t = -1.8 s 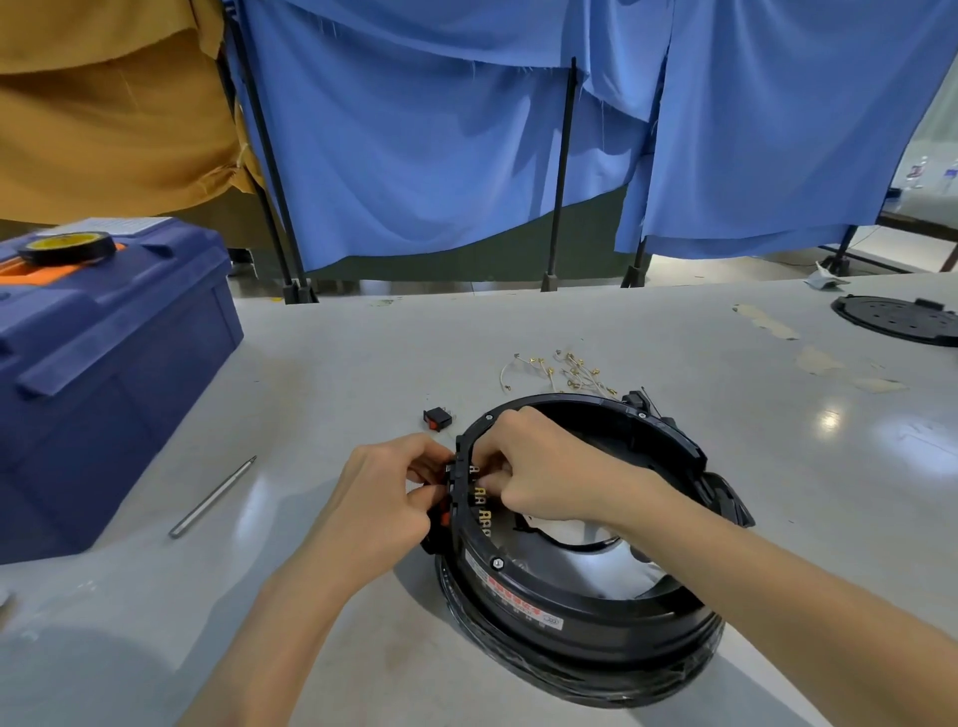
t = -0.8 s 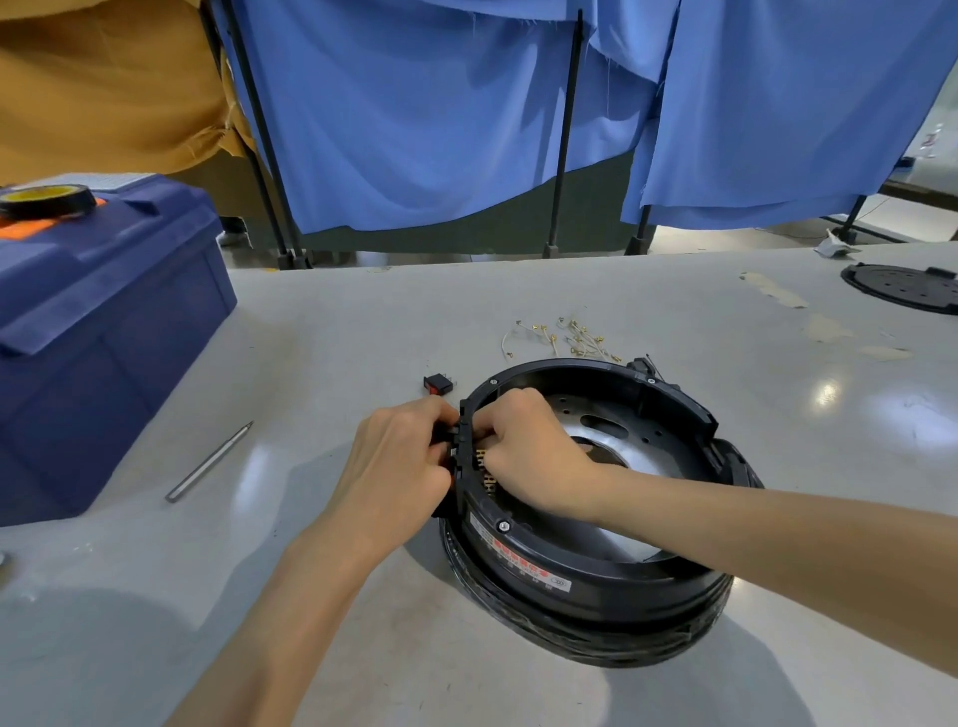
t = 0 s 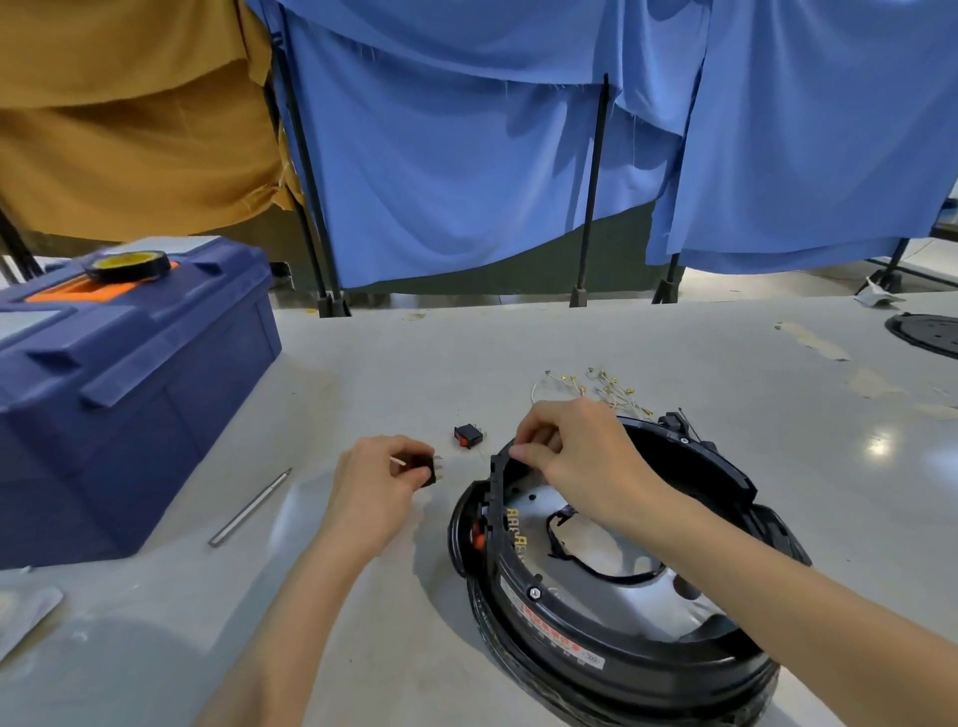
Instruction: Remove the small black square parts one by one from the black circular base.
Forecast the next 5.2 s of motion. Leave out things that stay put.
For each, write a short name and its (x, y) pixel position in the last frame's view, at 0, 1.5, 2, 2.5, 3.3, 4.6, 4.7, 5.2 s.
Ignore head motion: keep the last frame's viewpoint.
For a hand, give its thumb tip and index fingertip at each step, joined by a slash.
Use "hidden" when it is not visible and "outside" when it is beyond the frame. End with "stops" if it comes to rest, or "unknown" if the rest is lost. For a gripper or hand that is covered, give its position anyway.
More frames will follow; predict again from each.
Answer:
small black square switch with red face: (424, 469) (441, 452) stops
small black square switch with red face: hidden (477, 514) (480, 514) (473, 515) (421, 466) stops
left hand: (423, 470)/(433, 454) (478, 519)/(494, 515) (474, 519)/(495, 508) (471, 519)/(490, 500) (420, 443)/(408, 450) (475, 561)/(478, 548) (476, 560)/(480, 547) (477, 557)/(483, 541)
right hand: (511, 444)/(512, 441) (528, 510)/(541, 522) (532, 518)/(522, 525) (526, 522)/(504, 539) (504, 482)/(508, 493) (545, 531)/(533, 545) (540, 533)/(529, 545) (547, 529)/(531, 536)

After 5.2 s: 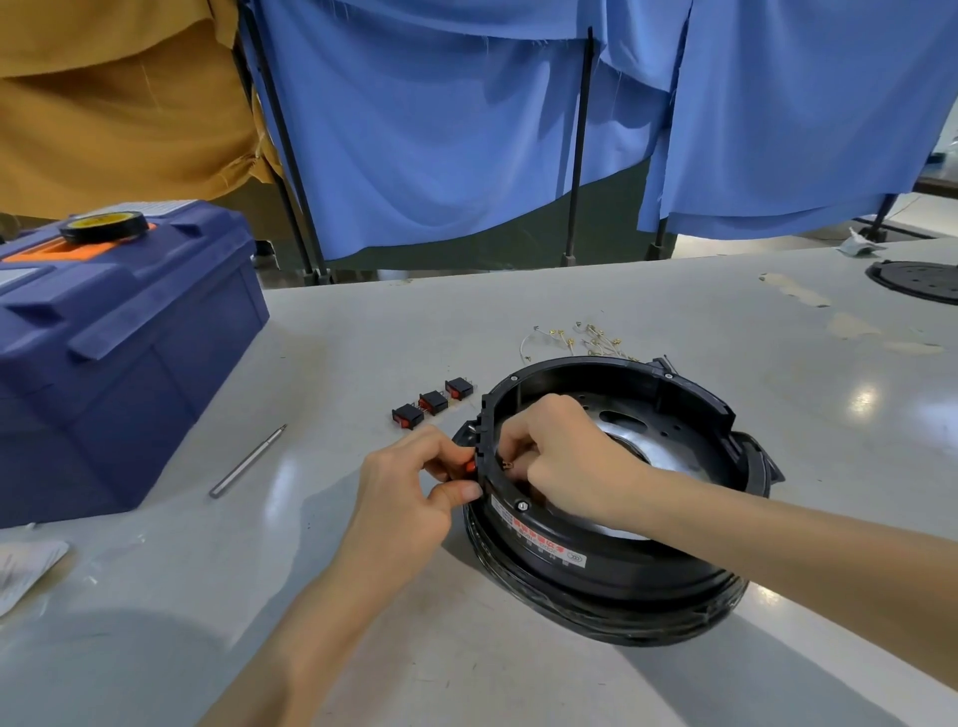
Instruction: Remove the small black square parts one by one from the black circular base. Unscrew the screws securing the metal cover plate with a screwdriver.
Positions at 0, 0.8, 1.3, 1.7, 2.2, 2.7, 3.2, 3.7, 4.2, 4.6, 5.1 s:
black circular base with metal cover plate: (614, 498) (615, 495) (612, 495) (619, 498) (620, 499) (621, 498) (622, 501) (614, 441) (556, 380) (555, 420) (565, 498)
small black square switch with red face: (470, 466) (469, 464) (469, 462) (469, 464) (393, 418) (388, 429) (383, 431) (383, 431) hidden hidden hidden
left hand: (470, 490)/(475, 472) (471, 479)/(478, 454) (472, 476)/(476, 459) (479, 476)/(482, 454) (395, 427)/(402, 413) (383, 433)/(390, 401) (688, 640)/(596, 544) (683, 498)/(606, 457) (427, 294)/(463, 335) (406, 359)/(451, 379) (468, 394)/(445, 378)
right hand: (536, 461)/(521, 470) (510, 466)/(502, 474) (514, 453)/(511, 466) (520, 455)/(504, 470) (507, 455)/(501, 463) (509, 453)/(503, 463) (583, 429)/(579, 451) (657, 279)/(642, 296) (600, 341)/(626, 284) (655, 362)/(621, 351) (618, 376)/(588, 360)

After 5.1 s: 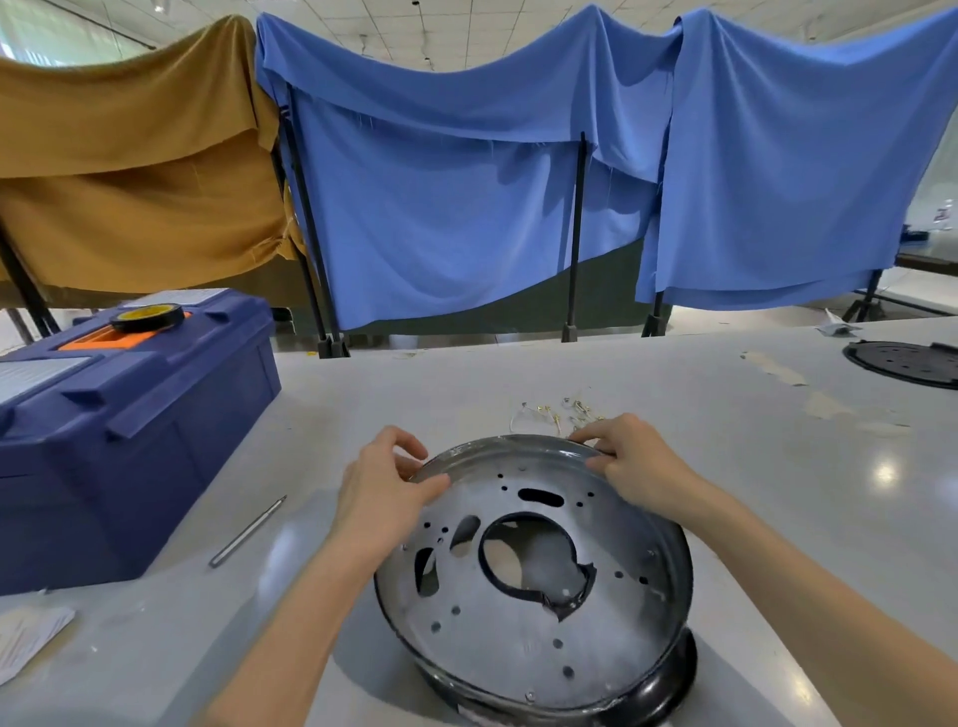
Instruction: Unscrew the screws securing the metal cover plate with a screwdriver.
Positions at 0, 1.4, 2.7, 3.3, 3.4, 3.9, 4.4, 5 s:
teal-handled screwdriver: hidden (620, 393) (538, 393) (516, 389) (512, 389) (508, 385) (502, 389) (498, 388)
left hand: (451, 473)/(430, 458) (445, 460)/(428, 487) (468, 482)/(452, 478) (473, 477)/(459, 477) (474, 477)/(461, 476) (510, 414)/(519, 404) (506, 404)/(513, 408) (514, 415)/(509, 415)
right hand: (592, 456)/(565, 440) (633, 390)/(625, 386) (520, 366)/(528, 375) (498, 382)/(508, 359) (493, 386)/(496, 355) (506, 397)/(480, 349) (498, 379)/(508, 350) (497, 387)/(484, 351)

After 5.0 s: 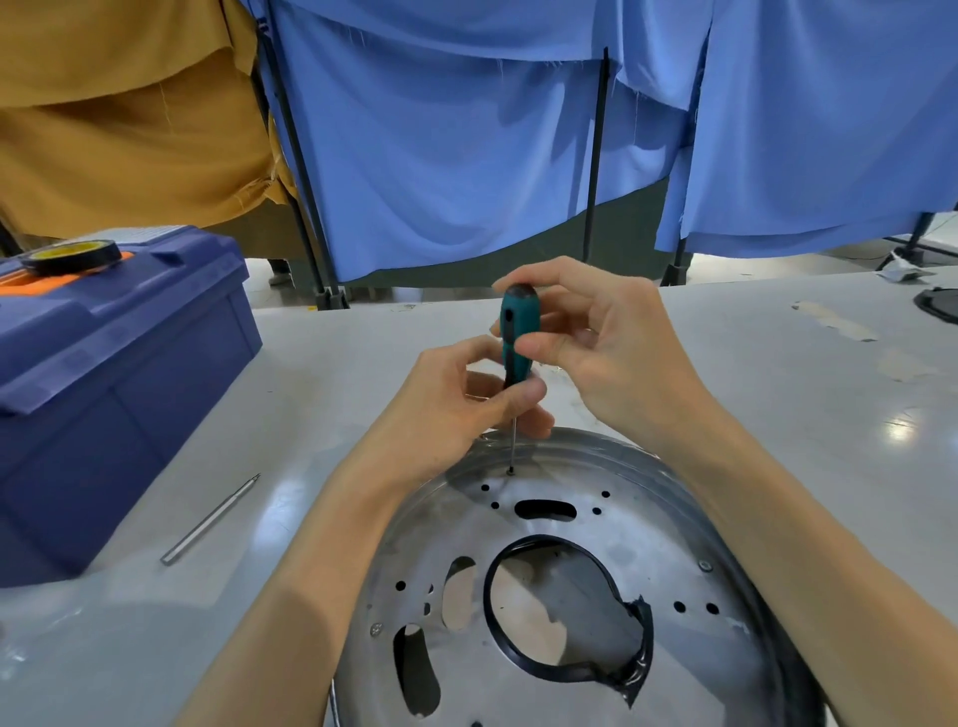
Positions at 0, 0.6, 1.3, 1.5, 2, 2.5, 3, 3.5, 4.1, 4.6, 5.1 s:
left hand: (540, 381)/(531, 379) (519, 374)/(547, 375) (537, 377)/(542, 377) (523, 372)/(540, 374) (530, 385)/(525, 377) (530, 379)/(527, 376) (520, 379)/(534, 373) (538, 402)/(522, 382) (519, 371)/(533, 364) (537, 391)/(529, 381) (535, 391)/(516, 383)
right hand: (518, 344)/(500, 294) (521, 328)/(508, 292) (498, 335)/(486, 280) (519, 324)/(494, 284) (490, 341)/(488, 286) (523, 338)/(494, 263) (521, 323)/(491, 281) (489, 336)/(483, 284) (526, 328)/(489, 274) (494, 331)/(485, 285) (498, 330)/(489, 269)

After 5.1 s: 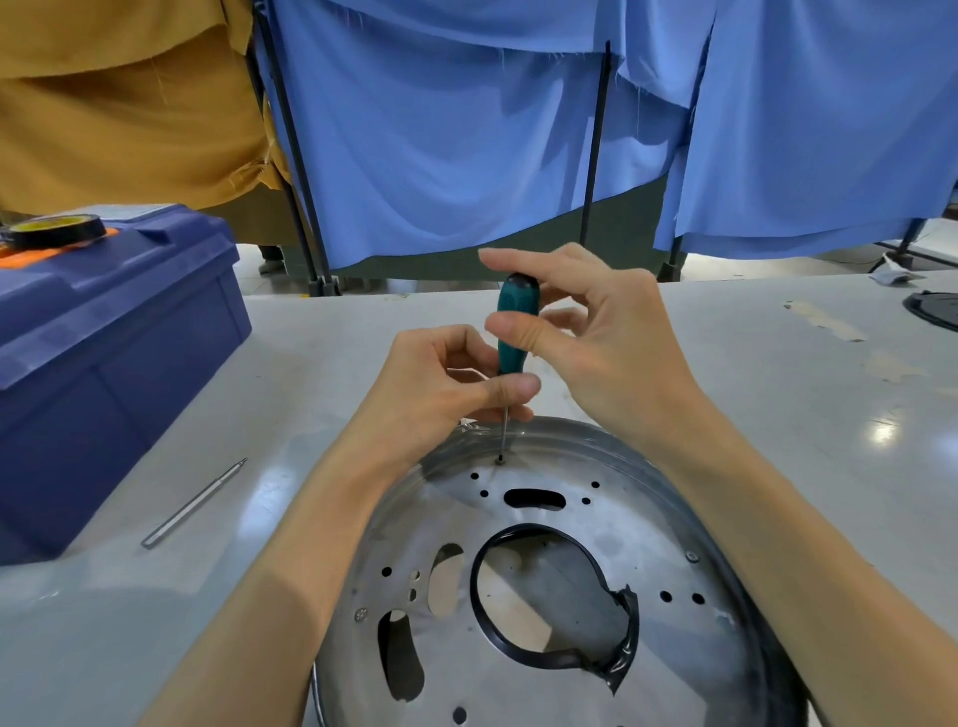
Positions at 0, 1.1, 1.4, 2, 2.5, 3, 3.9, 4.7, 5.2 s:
left hand: (528, 379)/(509, 372) (526, 375)/(527, 354) (519, 377)/(521, 356) (515, 373)/(531, 353) (511, 363)/(538, 358) (526, 376)/(529, 354) (527, 371)/(530, 360) (511, 363)/(532, 353) (528, 387)/(528, 378)
right hand: (493, 316)/(485, 253) (480, 324)/(479, 270) (486, 318)/(481, 259) (491, 311)/(487, 256) (515, 310)/(496, 255) (494, 320)/(488, 257) (490, 317)/(486, 262) (530, 314)/(510, 243) (496, 310)/(499, 257)

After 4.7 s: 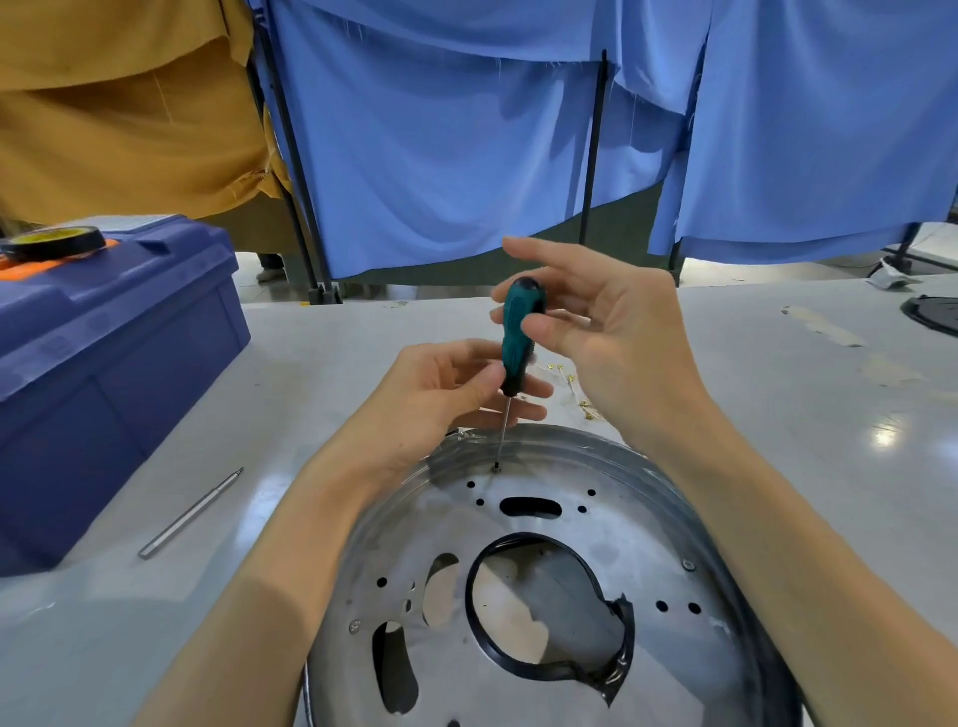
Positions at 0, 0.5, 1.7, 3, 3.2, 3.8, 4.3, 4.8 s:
teal-handled screwdriver: (518, 342) (516, 339) (511, 338) (558, 413) stops
left hand: (506, 371)/(527, 361) (523, 395)/(523, 386) (509, 375)/(532, 371) (501, 445)/(506, 450) (477, 448)/(491, 451) (484, 441)/(481, 474) (457, 486)/(467, 490) (478, 448)/(488, 463)
right hand: (524, 323)/(503, 252) (489, 320)/(492, 266) (507, 321)/(488, 269) (537, 423)/(525, 422) (537, 423)/(520, 422) (543, 421)/(516, 428) (544, 422)/(522, 435) (537, 426)/(521, 439)

